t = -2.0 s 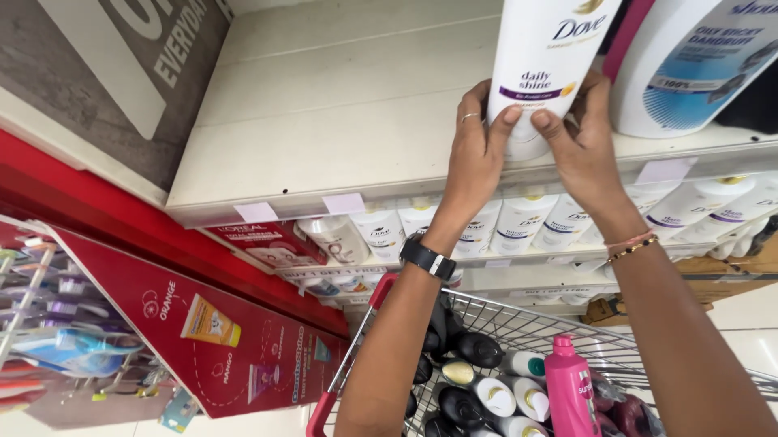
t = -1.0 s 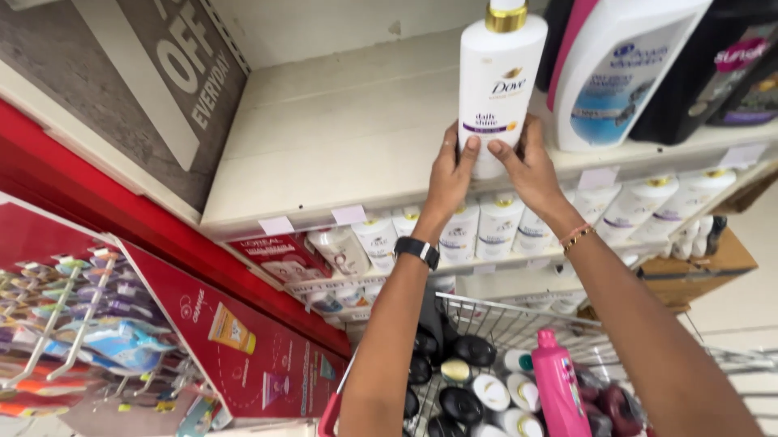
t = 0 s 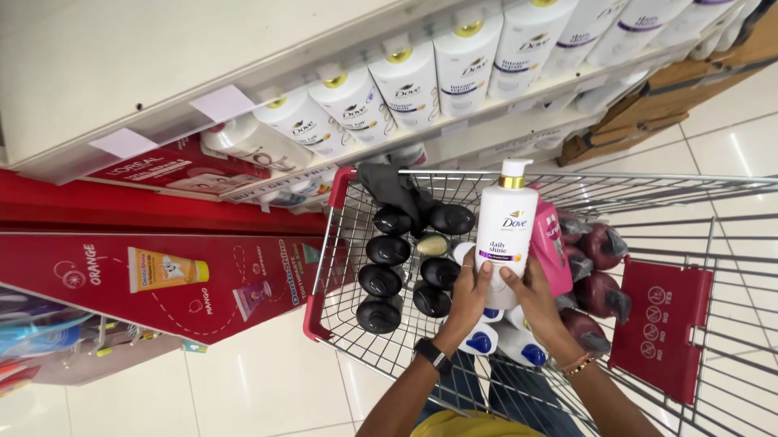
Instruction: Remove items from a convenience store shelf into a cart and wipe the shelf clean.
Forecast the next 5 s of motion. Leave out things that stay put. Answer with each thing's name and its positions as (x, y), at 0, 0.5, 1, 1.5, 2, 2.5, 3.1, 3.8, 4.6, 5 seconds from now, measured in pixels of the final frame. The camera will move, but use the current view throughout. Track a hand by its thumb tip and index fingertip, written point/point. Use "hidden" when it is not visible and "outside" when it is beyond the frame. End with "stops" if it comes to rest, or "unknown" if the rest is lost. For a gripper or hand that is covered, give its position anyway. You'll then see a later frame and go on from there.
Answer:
white Dove Daily Shine pump bottle: (506, 237) (485, 234) (490, 234) hidden hidden hidden hidden (472, 217) stops
white Head & Shoulders bottle with blue pump: outside outside outside outside outside outside outside outside (545, 236) (531, 243)
left hand: (488, 262)/(479, 244) (480, 261)/(463, 241) (499, 235)/(468, 206) (632, 45)/outside outside outside outside outside (534, 261)/(507, 239) (526, 270)/(493, 245)
right hand: (504, 270)/(511, 252) (489, 269)/(502, 253) (524, 223)/(540, 202) outside outside outside outside (585, 6)/outside (531, 285)/(567, 222) (525, 275)/(561, 211)

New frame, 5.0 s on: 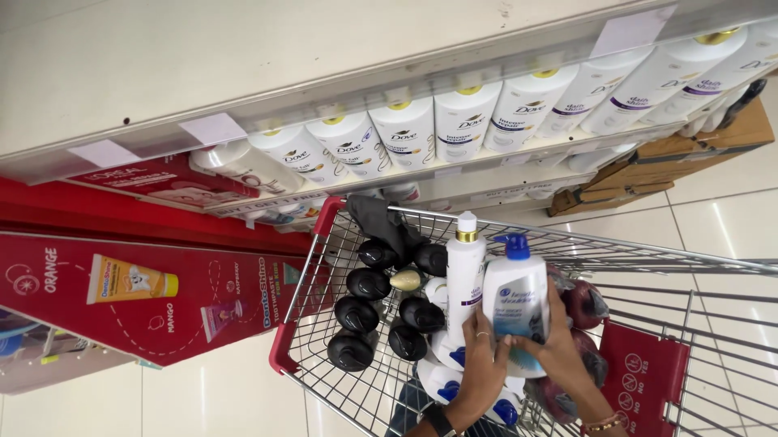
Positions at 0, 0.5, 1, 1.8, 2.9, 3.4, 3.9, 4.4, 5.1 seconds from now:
white Head & Shoulders bottle with blue pump: (515, 310) (502, 309) (499, 307) (493, 309) hidden hidden hidden hidden (547, 381)
pink Sunsilk pump bottle: outside outside outside outside outside outside outside outside (539, 168)
left hand: (508, 337)/(479, 305) (501, 334)/(467, 308) (507, 340)/(468, 315) (498, 353)/(467, 317) (600, 227)/(565, 185) outside outside outside (535, 232)/(489, 185)
right hand: (507, 341)/(548, 281) (504, 337)/(531, 277) (511, 335)/(528, 293) (503, 333)/(510, 291) (613, 209)/(626, 167) outside outside outside (533, 256)/(586, 159)

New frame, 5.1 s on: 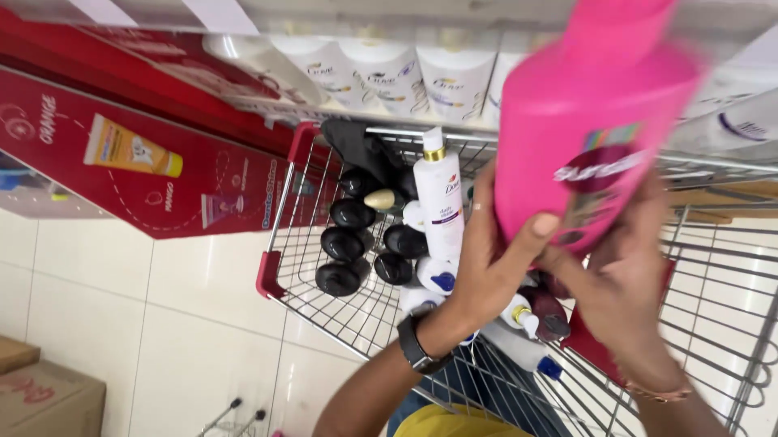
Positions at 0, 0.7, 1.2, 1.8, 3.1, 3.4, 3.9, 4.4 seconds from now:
pink Sunsilk pump bottle: (583, 152) (477, 238) (473, 240) (464, 241) hidden hidden hidden hidden
left hand: (551, 219)/(514, 152) (470, 257)/(443, 234) (467, 258)/(437, 236) (474, 265)/(429, 239) outside outside outside outside
right hand: (536, 239)/(631, 151) (471, 285)/(506, 236) (469, 283)/(506, 244) (474, 275)/(495, 239) outside outside outside outside

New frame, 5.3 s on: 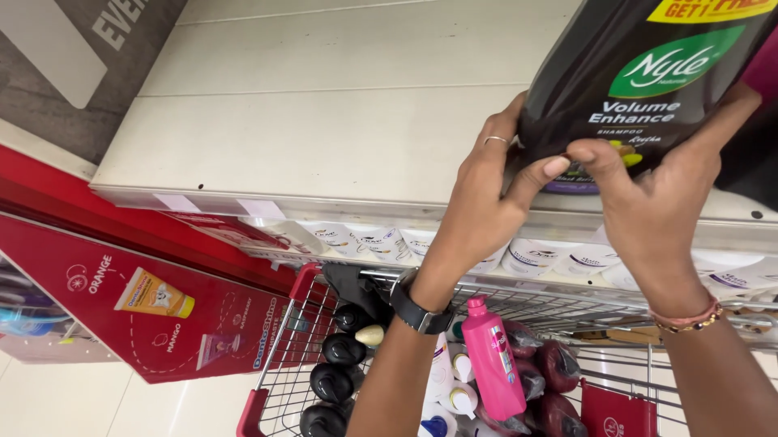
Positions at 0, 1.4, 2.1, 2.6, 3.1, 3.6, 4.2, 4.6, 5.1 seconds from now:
black Nyle shampoo bottle: (638, 85) (623, 166) (493, 359) (459, 361) (452, 361) (451, 345) stops
black Sunsilk pump bottle: (754, 164) (754, 164) (754, 164) (754, 164) (754, 164) (754, 164) (754, 164) outside outside
left hand: (566, 162)/(529, 92) (574, 189)/(533, 117) (484, 397)/(458, 355) (451, 382)/(431, 368) (459, 383)/(427, 359) (540, 359)/(504, 307) outside/(747, 129) outside/(737, 102) outside/(735, 92)
right hand: (590, 167)/(721, 89) (615, 183)/(713, 114) (509, 388)/(521, 352) (480, 398)/(493, 368) (484, 392)/(500, 368) (567, 334)/(594, 305) outside (751, 194)/outside (735, 200)/outside

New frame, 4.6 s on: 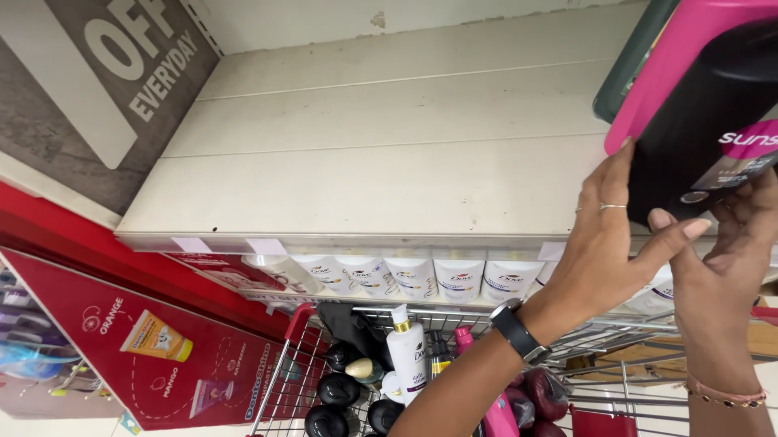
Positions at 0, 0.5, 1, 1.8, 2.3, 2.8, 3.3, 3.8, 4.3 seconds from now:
black Sunsilk pump bottle: (711, 131) (715, 137) (673, 226) (450, 396) (425, 396) (398, 421) (389, 409) stops
pink Sunsilk pump bottle: (663, 70) (663, 70) (663, 70) (663, 70) (663, 70) (663, 70) (663, 70) (663, 70) (710, 79)
left hand: (708, 228)/(618, 149) (705, 220)/(617, 143) (620, 272)/(592, 214) (445, 422)/(424, 398) (423, 415)/(407, 400) outside/(379, 425) (442, 389)/(411, 366) (603, 238)/(578, 185) (674, 137)/(616, 110)
right hand: (648, 215)/(742, 162) (645, 221)/(739, 176) (622, 276)/(648, 249) outside/(484, 408) outside/(465, 408) outside/(428, 414) (456, 401)/(461, 372) (640, 220)/(681, 192) (635, 153)/(735, 113)

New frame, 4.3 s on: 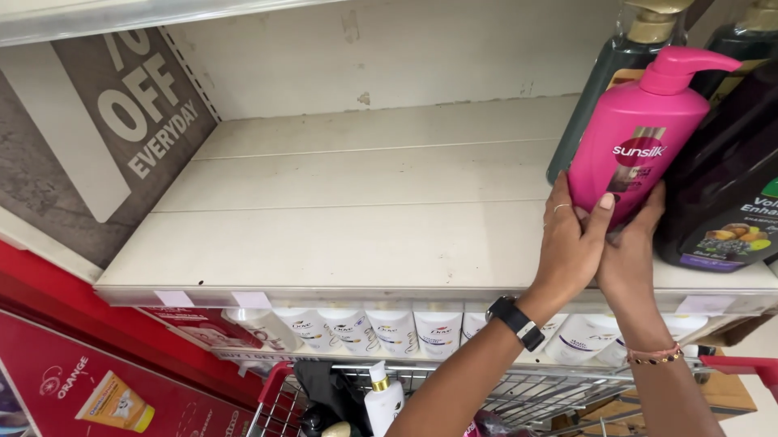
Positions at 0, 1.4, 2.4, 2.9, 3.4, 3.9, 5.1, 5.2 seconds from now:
pink Sunsilk pump bottle: (630, 148) (625, 171) outside outside outside (378, 433) hidden hidden
left hand: (611, 197)/(561, 171) (609, 206)/(562, 187) outside outside outside/(400, 430) (515, 345)/(504, 309) (604, 108)/(568, 103) (599, 109)/(564, 103)
right hand: (582, 209)/(661, 174) (577, 224)/(629, 194) outside outside outside/(448, 434) (529, 343)/(543, 314) (590, 172)/(642, 111) (587, 176)/(641, 112)

